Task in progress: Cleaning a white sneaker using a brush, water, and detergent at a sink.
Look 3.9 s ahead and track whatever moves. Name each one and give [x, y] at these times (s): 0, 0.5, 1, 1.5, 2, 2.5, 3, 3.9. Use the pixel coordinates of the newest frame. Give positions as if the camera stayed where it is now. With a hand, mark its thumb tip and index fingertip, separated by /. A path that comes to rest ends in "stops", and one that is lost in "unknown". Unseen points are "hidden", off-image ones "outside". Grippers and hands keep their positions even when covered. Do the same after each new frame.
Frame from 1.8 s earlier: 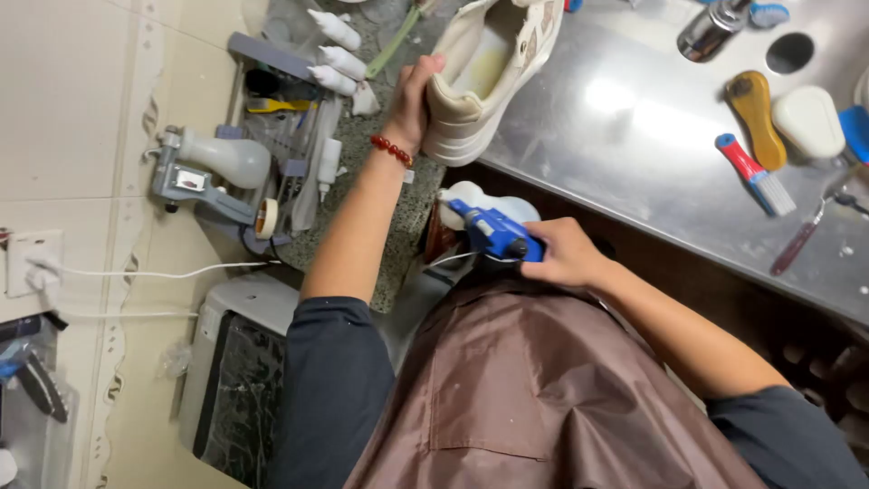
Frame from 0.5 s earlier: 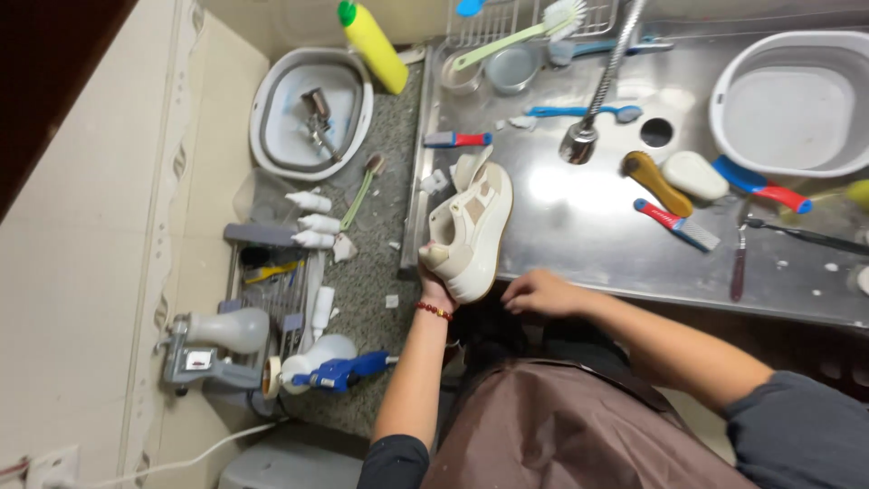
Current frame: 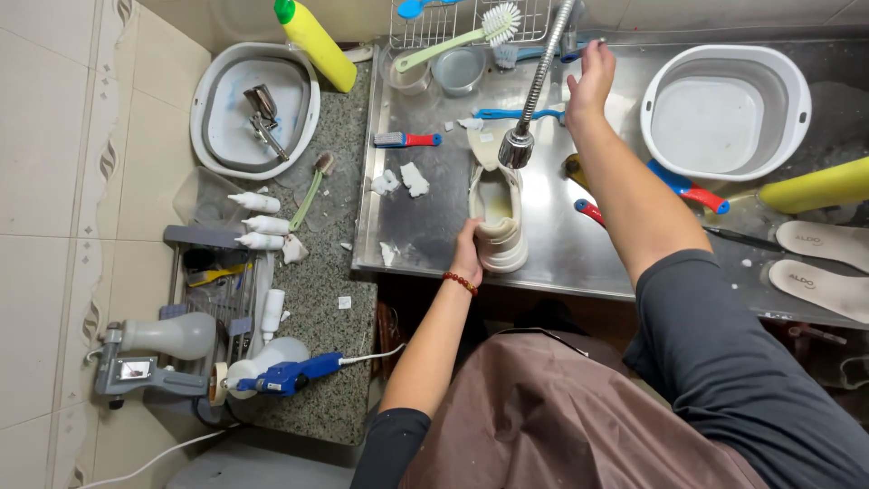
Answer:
white sneaker: [497, 211] [501, 183] [502, 180] [501, 169] [515, 165] [541, 180] [568, 179] [574, 189]
left hand: [477, 222]/[490, 221] [509, 215]/[473, 196] [508, 215]/[470, 190] [505, 216]/[469, 185] [516, 213]/[484, 179] [527, 207]/[531, 198] [532, 207]/[536, 201] [515, 211]/[520, 196]
right hand: [595, 44]/[599, 40] [518, 218]/[516, 212] [512, 217]/[509, 209] [505, 217]/[505, 215] [509, 230]/[507, 232] [570, 186]/[582, 181] [593, 200]/[582, 196] [579, 219]/[578, 190]

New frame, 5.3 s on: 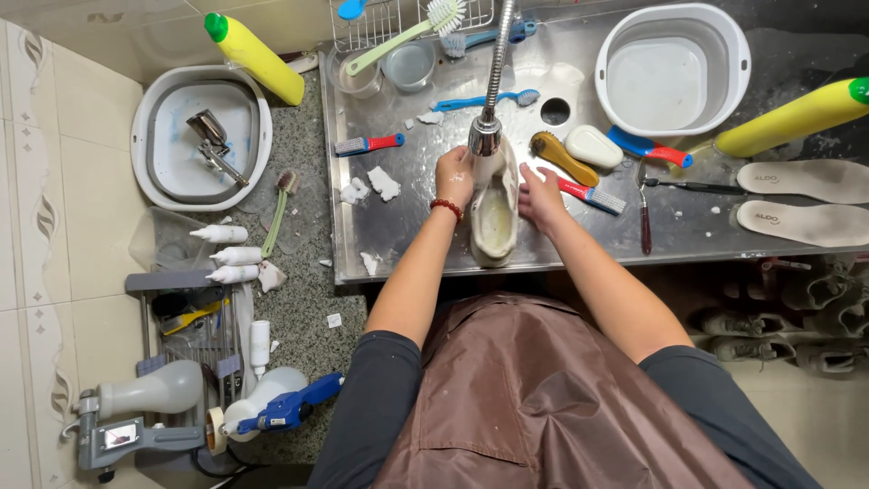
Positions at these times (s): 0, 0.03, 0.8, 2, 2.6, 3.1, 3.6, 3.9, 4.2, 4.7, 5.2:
white sneaker: [494, 204] [493, 204] [479, 215] [501, 198] [448, 160] [438, 151] [446, 142] [453, 138] [457, 136] [492, 125] [529, 138]
left hand: [474, 151]/[478, 154] [471, 150]/[476, 155] [464, 142]/[468, 150] [466, 155]/[442, 143] [470, 193]/[430, 152] [453, 195]/[420, 151] [461, 188]/[432, 140] [463, 182]/[439, 136] [463, 175]/[435, 136] [482, 177]/[474, 150] [505, 169]/[496, 161]
right hand: [523, 167]/[527, 174] [522, 162]/[529, 160] [471, 149]/[474, 100] [512, 192]/[521, 189] [468, 198]/[466, 193] [458, 186]/[458, 184] [466, 197]/[463, 190] [471, 169]/[463, 178] [455, 199]/[458, 205] [510, 179]/[522, 171] [555, 135]/[534, 142]

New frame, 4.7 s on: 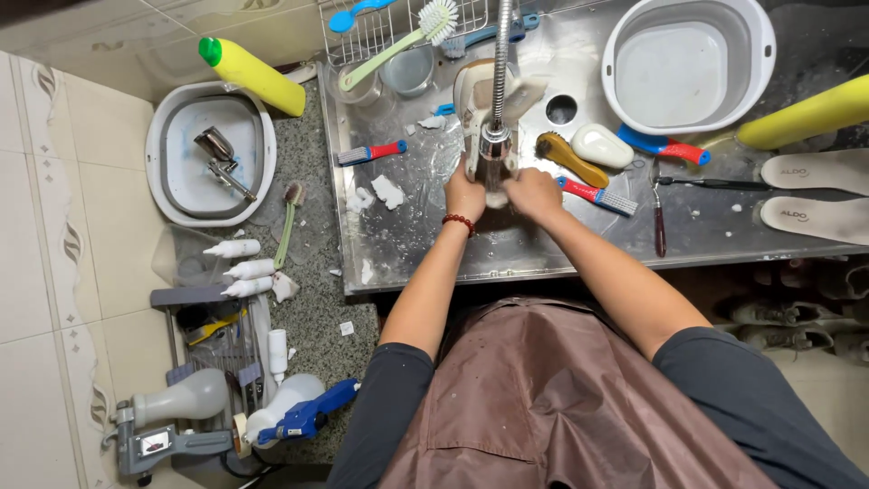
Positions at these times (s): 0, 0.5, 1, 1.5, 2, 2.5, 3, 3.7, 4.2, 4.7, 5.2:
white sneaker: [483, 125] [521, 138] [528, 144] [516, 154] [542, 126] [541, 129] [538, 134] [493, 185] [474, 185] [444, 197] [419, 193]
left hand: [476, 179]/[468, 151] [498, 171]/[488, 163] [489, 155]/[489, 154] [494, 133]/[490, 143] [503, 168]/[501, 166] [512, 195]/[518, 196] [488, 185]/[486, 179] [447, 171]/[463, 163] [456, 183]/[463, 171] [433, 201]/[425, 183] [427, 208]/[389, 182]
right hand: [504, 180]/[517, 170] [547, 133]/[527, 140] [550, 141]/[531, 149] [529, 160]/[528, 151] [560, 133]/[547, 130] [556, 145]/[557, 125] [566, 136]/[530, 130] [529, 149]/[491, 154] [506, 193]/[505, 164] [500, 76]/[480, 34] [516, 103]/[530, 53]

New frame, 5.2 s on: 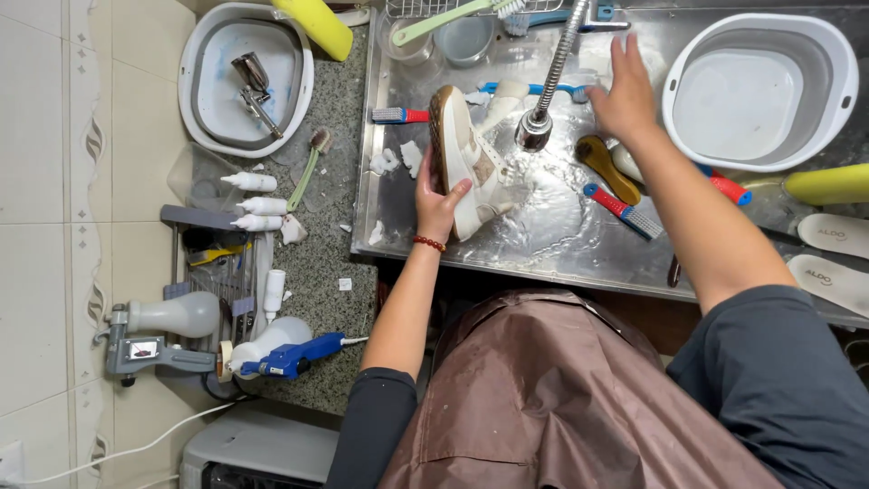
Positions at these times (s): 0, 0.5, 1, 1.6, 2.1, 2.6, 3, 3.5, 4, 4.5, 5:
white sneaker: [464, 163] [483, 122] [503, 153] [520, 143] [492, 144] [481, 147] [497, 164] [508, 162] [505, 155] [546, 155] [547, 166]
left hand: [470, 180]/[436, 144] [489, 164]/[449, 102] [510, 204]/[480, 144] [519, 201]/[496, 133] [503, 186]/[450, 129] [443, 140]/[483, 142] [457, 128]/[504, 124] [477, 132]/[498, 131] [459, 121]/[499, 116] [464, 141]/[465, 99] [477, 144]/[491, 113]
right hand: [588, 89]/[618, 37] [524, 163]/[547, 128] [518, 165]/[515, 144] [522, 161]/[522, 153] [530, 178]/[549, 152] [542, 119]/[504, 118] [589, 126]/[543, 113] [554, 119]/[521, 138] [570, 114]/[526, 119] [568, 137]/[553, 121] [546, 148]/[520, 130]

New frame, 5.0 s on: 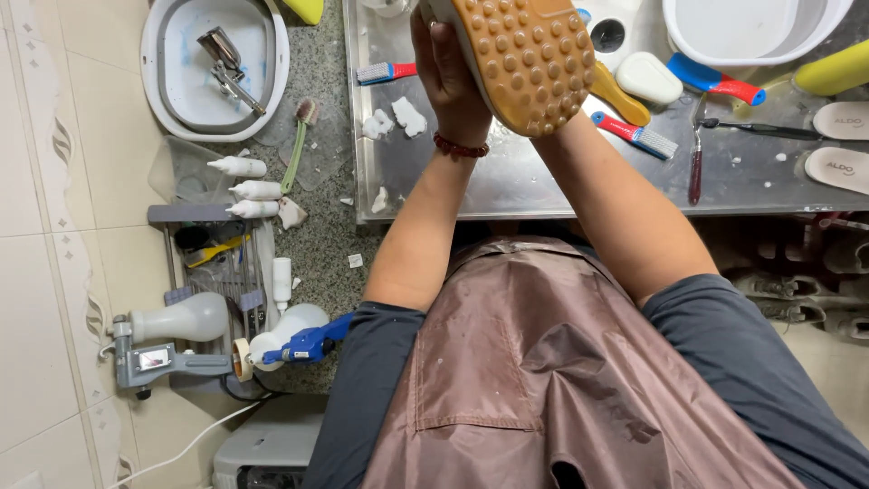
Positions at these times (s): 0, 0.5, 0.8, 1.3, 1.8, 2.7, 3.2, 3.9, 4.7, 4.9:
white sneaker: [519, 54] [493, 67] [495, 70] [484, 79] [496, 62] [528, 66] [460, 109] [372, 68] [468, 116] [518, 118]
left hand: [436, 33]/[448, 1] [404, 5]/outside outside/[457, 9] [437, 12]/[444, 48] [420, 45]/outside [404, 54]/[425, 48] [404, 103]/[405, 77] [402, 120]/[321, 61] [448, 158]/[393, 106] [470, 205]/[361, 119]
right hand: [515, 35]/[484, 21] outside outside outside/[498, 17] outside unknown

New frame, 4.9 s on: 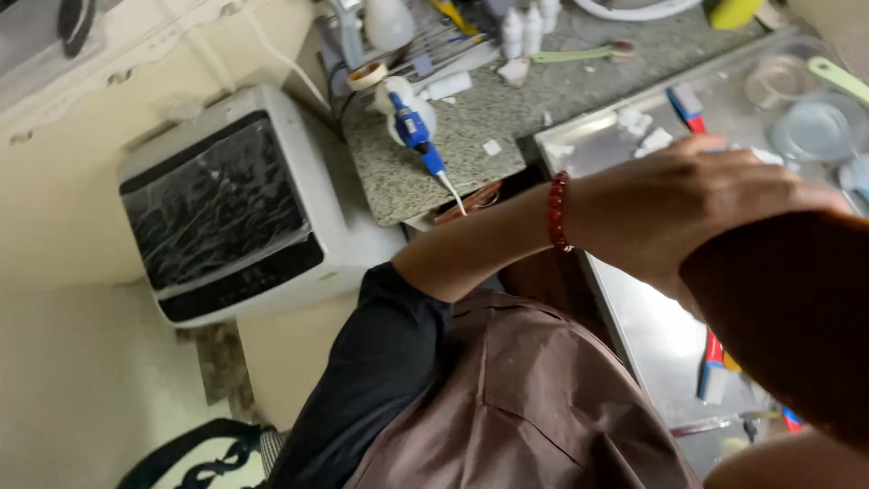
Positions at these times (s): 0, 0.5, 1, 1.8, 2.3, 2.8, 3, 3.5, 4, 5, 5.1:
white sneaker: [781, 319] [776, 326] [708, 316] [480, 214] [268, 211] [271, 191] [259, 191] [221, 229] [45, 230] stops
left hand: [720, 319]/[807, 200] [711, 320]/[771, 253] [670, 309]/[711, 248] [467, 226]/[479, 202] [258, 217]/[280, 205] [241, 205]/[261, 204] [252, 212]/[246, 197] [189, 228]/[193, 214] [201, 280]/[251, 257] [504, 358]/[527, 328] [432, 340]/[458, 301]

